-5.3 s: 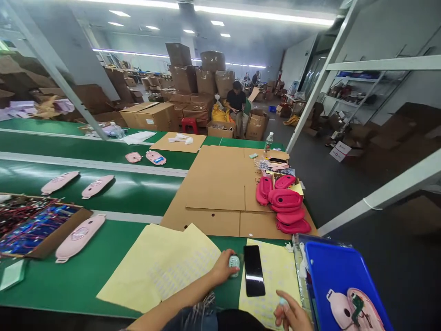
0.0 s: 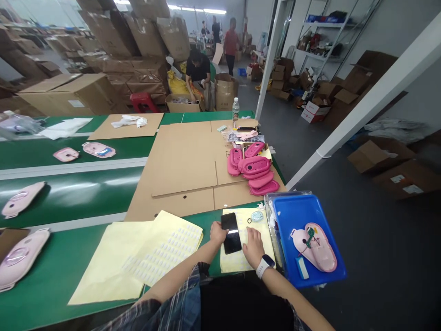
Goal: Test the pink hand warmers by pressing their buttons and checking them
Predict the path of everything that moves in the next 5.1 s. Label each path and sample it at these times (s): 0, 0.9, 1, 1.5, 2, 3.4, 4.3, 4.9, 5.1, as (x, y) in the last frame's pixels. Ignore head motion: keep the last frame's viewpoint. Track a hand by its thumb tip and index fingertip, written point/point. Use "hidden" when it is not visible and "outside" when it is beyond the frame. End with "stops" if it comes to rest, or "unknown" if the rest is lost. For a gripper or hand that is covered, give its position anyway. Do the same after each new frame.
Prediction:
mint green earbud case: (257, 216) (257, 216) (257, 216) (257, 216) (257, 216) (284, 211) (276, 215) stops
black smartphone with checkered case: (231, 233) (230, 234) (230, 233) (230, 235) (229, 235) (221, 234) (225, 241) (240, 234) (244, 231)
left hand: (226, 229)/(222, 225) (229, 224)/(225, 223) (230, 223)/(226, 223) (231, 226)/(226, 225) (230, 225)/(226, 224) (220, 243)/(218, 234) (222, 232)/(229, 221) (173, 227)/(170, 221) (162, 240)/(158, 235)
right hand: (246, 244)/(246, 228) (369, 279)/(362, 277) (360, 286)/(353, 283) (338, 266)/(326, 257) (331, 264)/(324, 260) (281, 211)/(286, 208) (252, 228)/(228, 242) (254, 223)/(228, 236) (258, 222)/(233, 232)

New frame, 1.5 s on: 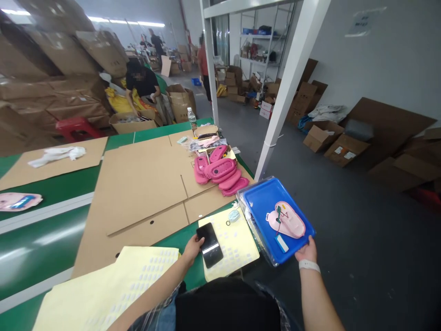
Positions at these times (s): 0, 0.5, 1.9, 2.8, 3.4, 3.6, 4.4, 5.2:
mint green earbud case: (234, 215) (234, 215) (255, 203) (238, 208) (238, 208) (238, 208) (238, 208) hidden
black smartphone with checkered case: (209, 245) (209, 245) (198, 247) (196, 249) (210, 236) (214, 232) (260, 202) (257, 204)
yellow sticker sheets: (110, 291) (110, 291) (110, 291) (110, 291) (110, 291) (97, 316) (99, 315) (101, 317)
left hand: (209, 235)/(205, 236) (208, 235)/(204, 236) (197, 256)/(194, 248) (186, 243)/(194, 230) (139, 261)/(135, 256) (130, 282)/(124, 279) (108, 292)/(100, 294) (111, 297)/(103, 296)
right hand: (307, 233)/(299, 230) (302, 234)/(298, 233) (253, 203)/(257, 199) (218, 227)/(197, 251) (218, 222)/(195, 244) (222, 220)/(200, 238) (255, 204)/(263, 203) (252, 210)/(261, 199)

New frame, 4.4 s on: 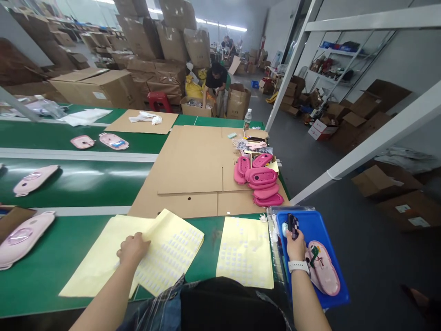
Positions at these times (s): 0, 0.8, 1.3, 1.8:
yellow sticker sheets: (138, 254) (138, 256) (144, 260) (153, 260)
left hand: (147, 238)/(141, 236) (147, 243)/(142, 239) (145, 242)/(143, 242) (150, 253)/(148, 252)
right hand: (288, 228)/(295, 231) (283, 233)/(294, 225) (286, 231)/(297, 222) (213, 264)/(218, 250)

